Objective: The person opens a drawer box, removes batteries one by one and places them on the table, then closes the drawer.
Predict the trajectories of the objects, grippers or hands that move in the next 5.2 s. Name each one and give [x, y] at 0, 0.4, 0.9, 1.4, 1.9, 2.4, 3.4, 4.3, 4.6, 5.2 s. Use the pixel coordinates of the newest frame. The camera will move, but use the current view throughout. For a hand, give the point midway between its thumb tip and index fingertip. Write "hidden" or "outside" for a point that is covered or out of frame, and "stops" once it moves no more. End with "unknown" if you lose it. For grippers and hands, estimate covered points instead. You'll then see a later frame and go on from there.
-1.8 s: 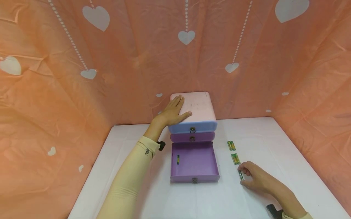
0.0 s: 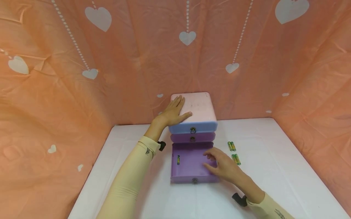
right hand: [202, 161] [195, 161] [186, 160] [179, 161] [177, 160] [178, 161] [177, 165] [176, 163] [175, 163] [180, 163]

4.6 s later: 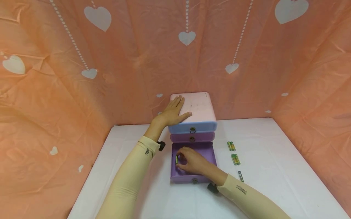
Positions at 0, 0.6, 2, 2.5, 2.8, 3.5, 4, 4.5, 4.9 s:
green and yellow battery: [177, 159] [181, 161] [209, 162] [221, 162] [228, 164] [240, 169] [244, 174] [245, 179] [244, 179]
right hand: [174, 162] [179, 163] [208, 163] [220, 164] [227, 166] [238, 171] [242, 176] [242, 180] [242, 181]

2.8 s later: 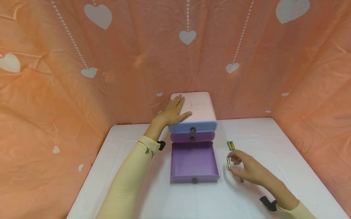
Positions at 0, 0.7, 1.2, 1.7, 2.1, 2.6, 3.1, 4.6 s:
green and yellow battery: [228, 162] [240, 167] [243, 172] [244, 177] stops
right hand: [227, 165] [237, 169] [241, 174] [242, 178] [241, 179] [241, 179] [240, 178] [211, 187]

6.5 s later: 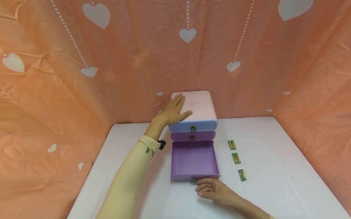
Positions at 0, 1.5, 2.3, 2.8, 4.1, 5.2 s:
purple plastic drawer with ring pull: [194, 162] [194, 162] [194, 161] [194, 159] [193, 154] [193, 150]
right hand: [196, 189] [190, 187] [189, 185] [189, 180] [189, 166] [189, 156]

